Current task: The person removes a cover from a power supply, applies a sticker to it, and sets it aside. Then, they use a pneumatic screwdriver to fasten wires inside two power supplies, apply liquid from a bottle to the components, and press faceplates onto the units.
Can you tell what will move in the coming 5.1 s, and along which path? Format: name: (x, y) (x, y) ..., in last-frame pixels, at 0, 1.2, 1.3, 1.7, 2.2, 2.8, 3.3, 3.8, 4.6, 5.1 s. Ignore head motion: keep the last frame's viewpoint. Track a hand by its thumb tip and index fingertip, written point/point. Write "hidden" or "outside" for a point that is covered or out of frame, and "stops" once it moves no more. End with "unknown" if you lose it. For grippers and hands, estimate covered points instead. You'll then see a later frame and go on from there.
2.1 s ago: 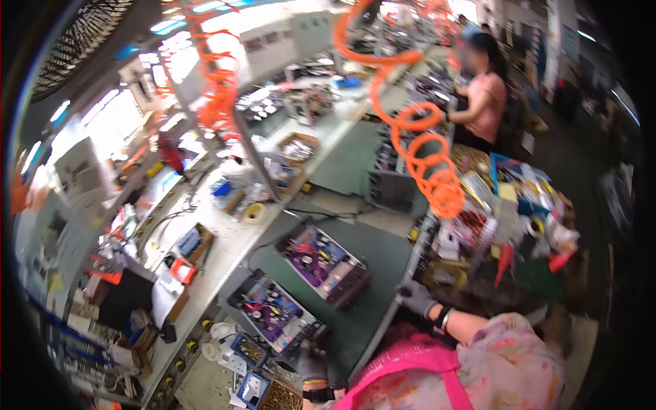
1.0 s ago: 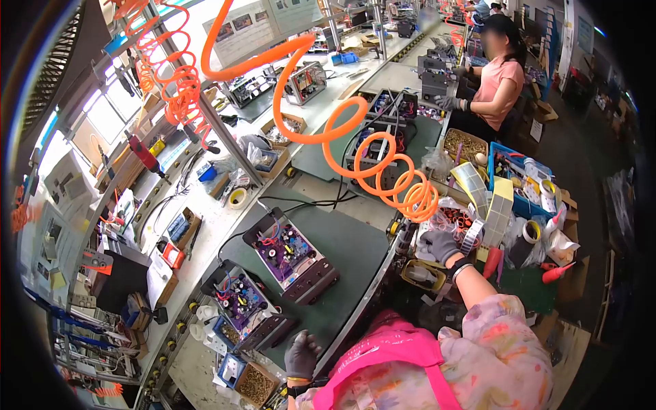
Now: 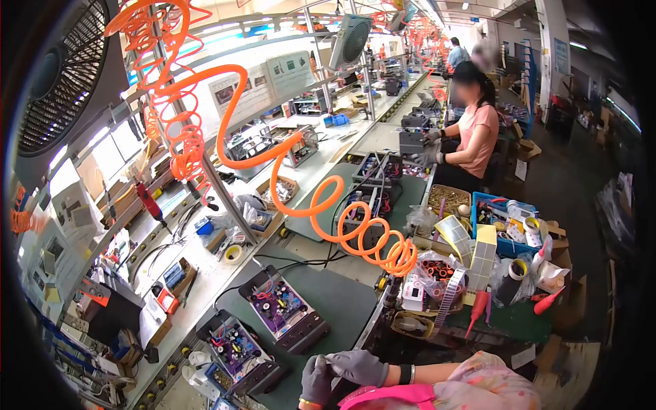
white and red faceplate sticker: (327, 362) (313, 366) (309, 367) (321, 354) (298, 360) (308, 344) (302, 333) stops
white sticker backing paper: hidden hidden hidden (270, 377) (311, 373) (301, 370) (300, 359) stops
left hand: (320, 357)/(329, 360) (311, 368)/(316, 366) (308, 368)/(313, 366) (244, 377)/(254, 365) (317, 372)/(306, 368) (290, 358)/(295, 354) (288, 348)/(290, 344) stops
right hand: (333, 367)/(329, 357) (319, 369)/(314, 361) (319, 366)/(314, 361) (340, 339)/(336, 341) (321, 354)/(319, 353) (327, 332)/(330, 335) (319, 318)/(321, 321) stops

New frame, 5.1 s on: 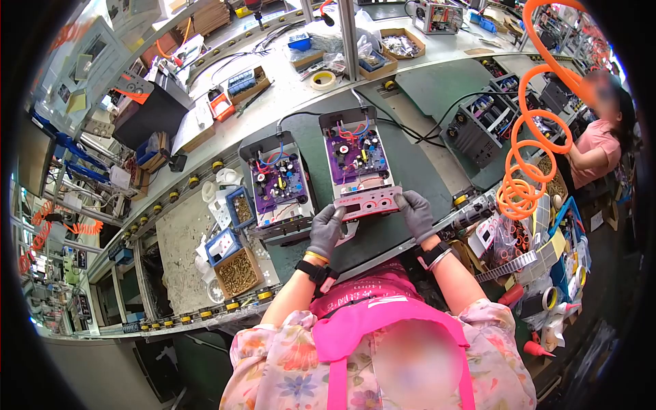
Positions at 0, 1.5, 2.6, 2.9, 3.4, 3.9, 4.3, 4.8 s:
white and red faceplate sticker: (482, 237) (482, 237) (390, 251) (367, 259) (339, 259) (331, 257) (321, 257) (333, 242)
white sticker backing paper: (347, 232) (330, 280) (387, 304) (364, 300) (321, 300) (308, 303) (307, 299) hidden
left hand: (342, 208)/(346, 208) (337, 263)/(337, 253) (403, 253)/(404, 259) (368, 252)/(374, 255) (324, 254)/(333, 256) (313, 259)/(319, 257) (305, 261)/(310, 260) (223, 261)/(226, 259)
right hand: (396, 197)/(396, 201) (481, 237)/(488, 227) (410, 271)/(410, 260) (380, 271)/(381, 252) (334, 272)/(334, 253) (325, 275)/(321, 256) (319, 266)/(317, 256) (351, 239)/(347, 236)

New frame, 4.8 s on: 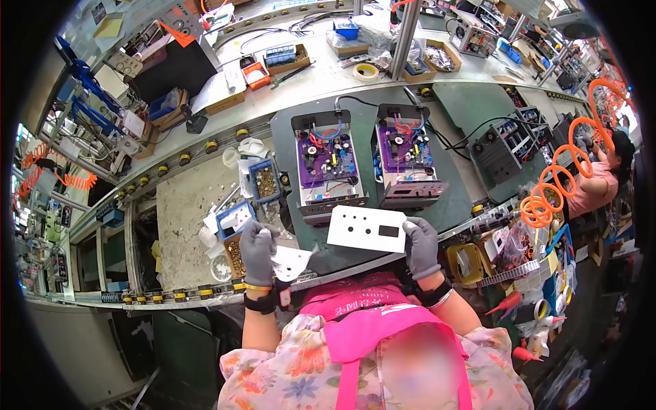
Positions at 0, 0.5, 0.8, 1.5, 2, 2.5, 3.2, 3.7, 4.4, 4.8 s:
white and red faceplate sticker: (367, 229) (344, 237) (336, 233) (336, 213) stops
white sticker backing paper: (291, 262) (302, 278) (309, 287) (315, 256) stops
left hand: (267, 233)/(270, 231) (349, 265)/(337, 256) (306, 254)/(319, 247) (312, 222)/(317, 219) stops
right hand: (406, 225)/(401, 221) (358, 257)/(352, 242) (368, 230)/(365, 219) (366, 210)/(364, 209) stops

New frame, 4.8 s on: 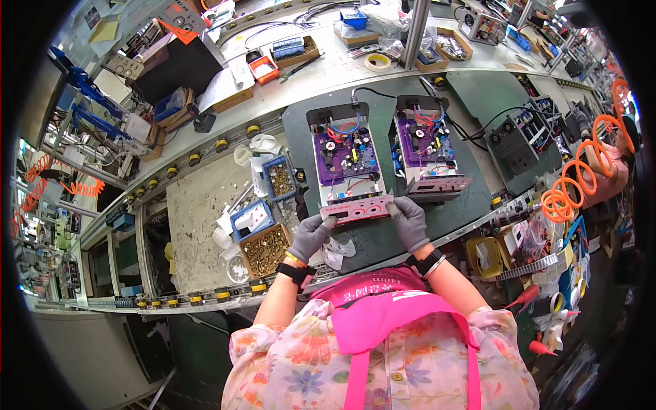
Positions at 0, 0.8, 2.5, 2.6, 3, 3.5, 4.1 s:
white sticker backing paper: (338, 252) (338, 249) (244, 302) (273, 310) hidden hidden hidden
left hand: (332, 220)/(338, 219) (332, 220)/(337, 221) (254, 292)/(253, 296) (277, 303)/(276, 304) (257, 307)/(260, 303) (272, 326)/(271, 324) (301, 293)/(299, 295)
right hand: (387, 206)/(387, 206) (388, 204)/(388, 205) (409, 241)/(414, 249) (414, 249)/(418, 256) (420, 243)/(422, 250) (443, 247)/(443, 253) (534, 241)/(533, 241)

